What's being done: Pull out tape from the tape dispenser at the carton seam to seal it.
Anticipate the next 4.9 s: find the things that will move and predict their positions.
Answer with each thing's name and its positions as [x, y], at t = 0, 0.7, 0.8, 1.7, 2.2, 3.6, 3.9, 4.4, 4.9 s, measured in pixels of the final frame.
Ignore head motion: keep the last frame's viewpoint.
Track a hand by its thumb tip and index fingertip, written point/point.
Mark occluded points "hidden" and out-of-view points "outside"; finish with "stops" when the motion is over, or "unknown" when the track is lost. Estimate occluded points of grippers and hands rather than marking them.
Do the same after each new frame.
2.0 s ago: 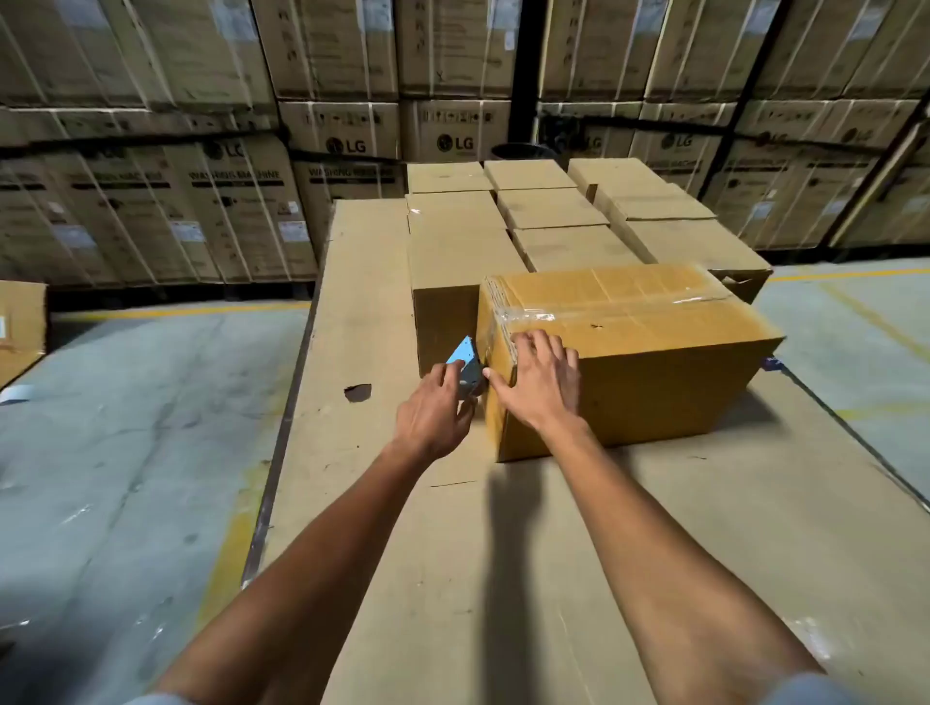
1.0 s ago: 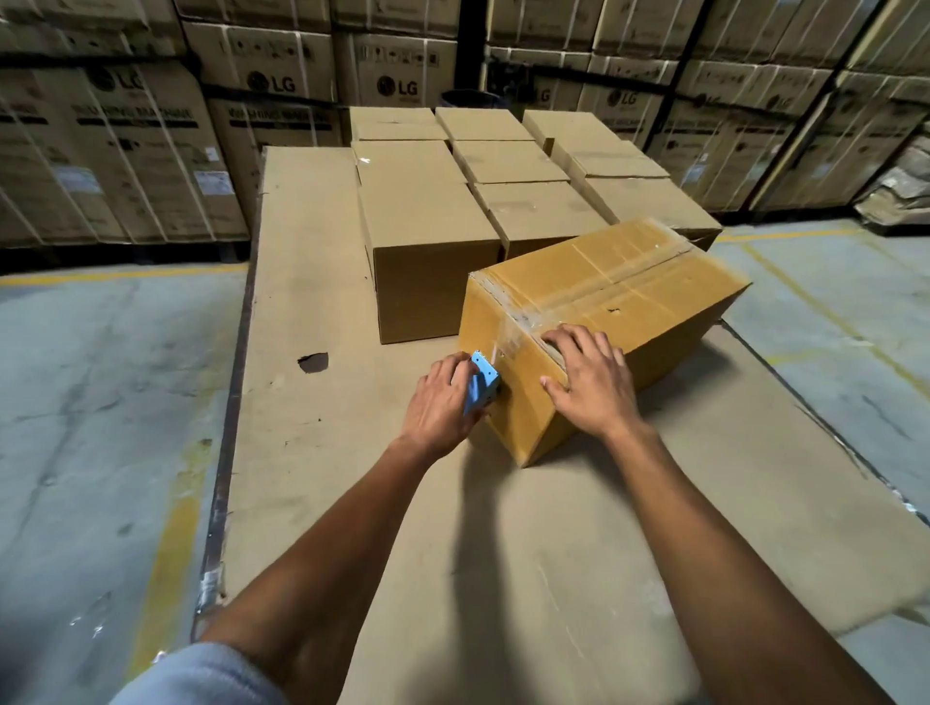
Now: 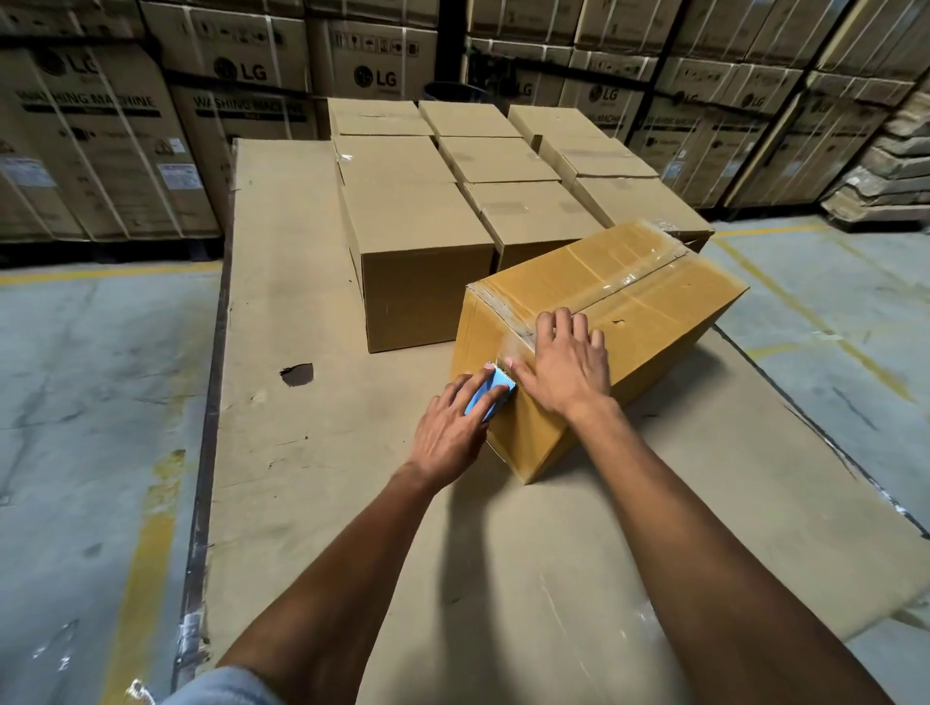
blue tape dispenser: [488, 392] [497, 390] [497, 390] [498, 389] [498, 389] [482, 424] [489, 409] [477, 396] [464, 416]
left hand: [484, 433]/[497, 384] [487, 424]/[499, 385] [487, 422]/[498, 384] [481, 415]/[499, 380] [481, 416]/[501, 378] [471, 451]/[482, 412] [476, 437]/[486, 398] [470, 416]/[470, 370] [461, 427]/[460, 376]
right hand: [509, 350]/[549, 321] [512, 392]/[540, 314] [511, 393]/[540, 313] [510, 349]/[531, 303] [504, 376]/[531, 303] [501, 394]/[527, 301] [498, 391]/[525, 301] [495, 345]/[498, 319] [472, 398]/[463, 350]

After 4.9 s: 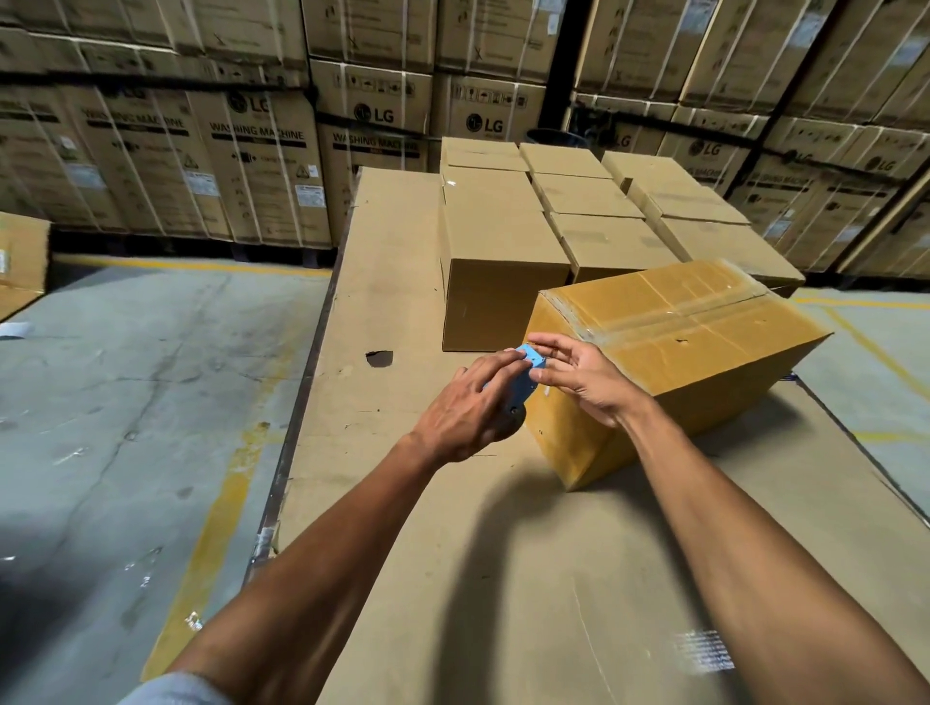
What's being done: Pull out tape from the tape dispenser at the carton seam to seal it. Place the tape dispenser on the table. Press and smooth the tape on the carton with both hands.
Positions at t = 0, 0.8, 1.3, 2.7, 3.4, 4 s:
blue tape dispenser: [522, 376] [494, 384] [474, 417] [434, 433] [417, 438] [417, 438]
left hand: [516, 402]/[522, 361] [490, 448]/[510, 394] [446, 438]/[476, 412] [434, 436]/[438, 401] [528, 384]/[521, 346] [601, 395]/[580, 355]
right hand: [530, 379]/[528, 341] [507, 364]/[514, 377] [490, 404]/[490, 417] [474, 443]/[465, 446] [547, 328]/[542, 309] [598, 355]/[594, 329]

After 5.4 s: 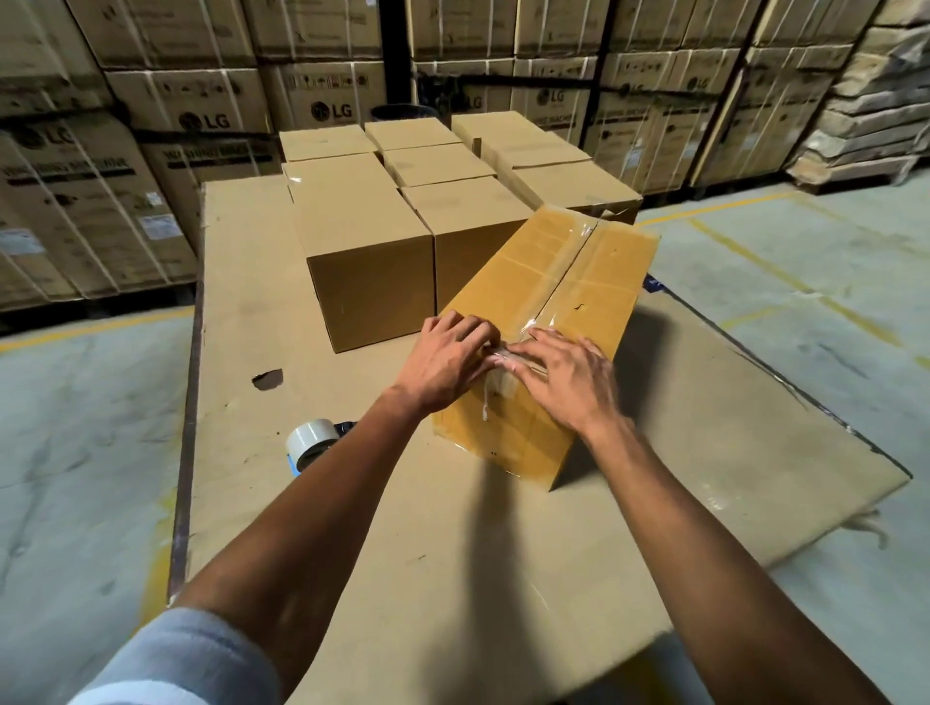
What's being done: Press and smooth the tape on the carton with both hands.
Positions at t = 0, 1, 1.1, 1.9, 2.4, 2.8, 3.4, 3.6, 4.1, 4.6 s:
left hand: [504, 358]/[492, 337] [498, 371]/[494, 337] [499, 356]/[493, 336] [502, 362]/[500, 335] [499, 372]/[505, 340] [508, 370]/[505, 335] [499, 376]/[507, 336] [508, 349]/[507, 329] [522, 333]/[508, 321] [518, 336]/[503, 309]
right hand: [508, 360]/[513, 344] [509, 375]/[527, 331] [512, 362]/[526, 331] [512, 372]/[528, 334] [518, 381]/[529, 337] [516, 384]/[525, 336] [514, 381]/[525, 337] [521, 355]/[541, 317] [525, 341]/[565, 312] [523, 339]/[553, 309]

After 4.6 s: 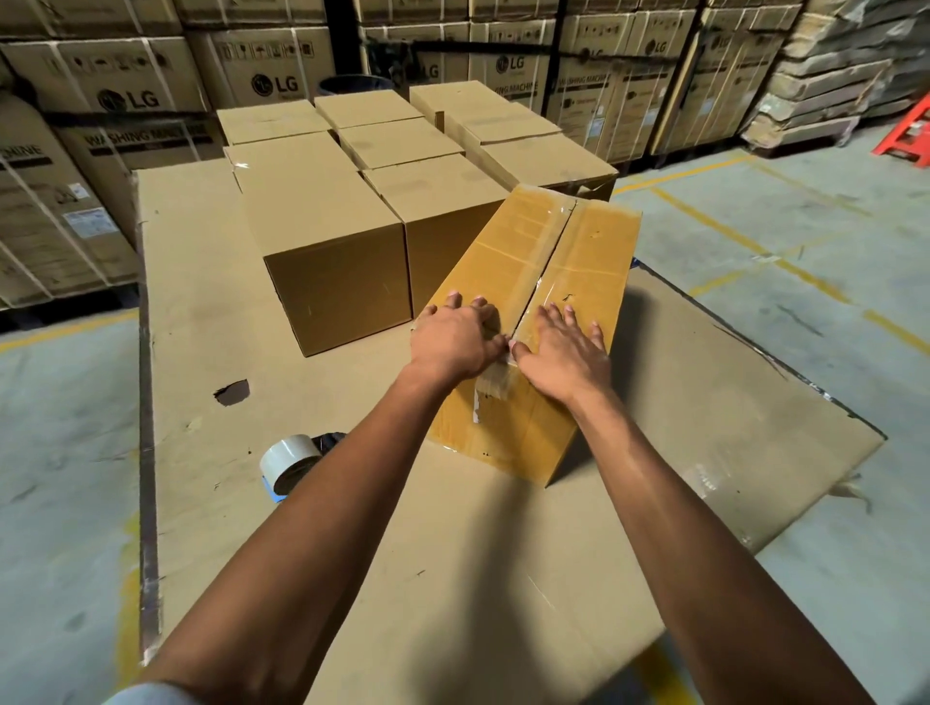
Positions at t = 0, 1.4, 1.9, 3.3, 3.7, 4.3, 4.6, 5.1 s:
yellow-brown taped carton: [533, 323] [530, 325] [530, 327] [511, 313] [510, 312] [487, 304] [486, 296] [479, 289]
left hand: [509, 335]/[489, 306] [502, 348]/[492, 310] [497, 348]/[505, 325] [419, 349]/[441, 306] [509, 332]/[482, 293] [432, 354]/[412, 301] [425, 346]/[403, 297] [396, 336]/[380, 282]
right hand: [514, 338]/[543, 301] [517, 351]/[553, 299] [501, 353]/[527, 307] [439, 371]/[453, 313] [496, 396]/[515, 290] [468, 341]/[490, 272] [475, 322]/[511, 262] [458, 315]/[490, 257]

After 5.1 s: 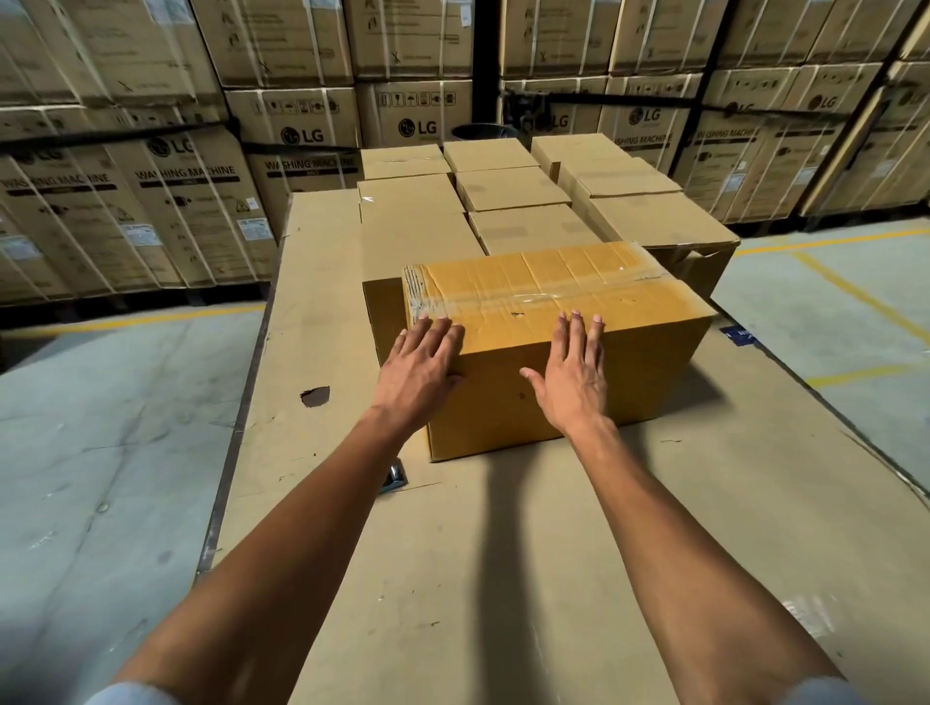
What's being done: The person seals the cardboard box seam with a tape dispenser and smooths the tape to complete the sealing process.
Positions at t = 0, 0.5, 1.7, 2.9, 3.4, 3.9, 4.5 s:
yellow-brown taped carton: [552, 345] [532, 331] stops
blue tape dispenser: [381, 477] [381, 477] [338, 477] [333, 480] [339, 483] [334, 477] [330, 428]
left hand: [459, 378]/[454, 324] [357, 463]/[341, 416] [350, 496]/[330, 457] [326, 482]/[320, 455] [347, 485]/[332, 457] [339, 475]/[316, 448] [335, 432]/[312, 407]
right hand: [525, 368]/[568, 316] [407, 453]/[401, 434] [386, 473]/[387, 481] [396, 490]/[388, 488] [400, 490]/[393, 484] [397, 481]/[392, 479] [384, 435]/[382, 438]

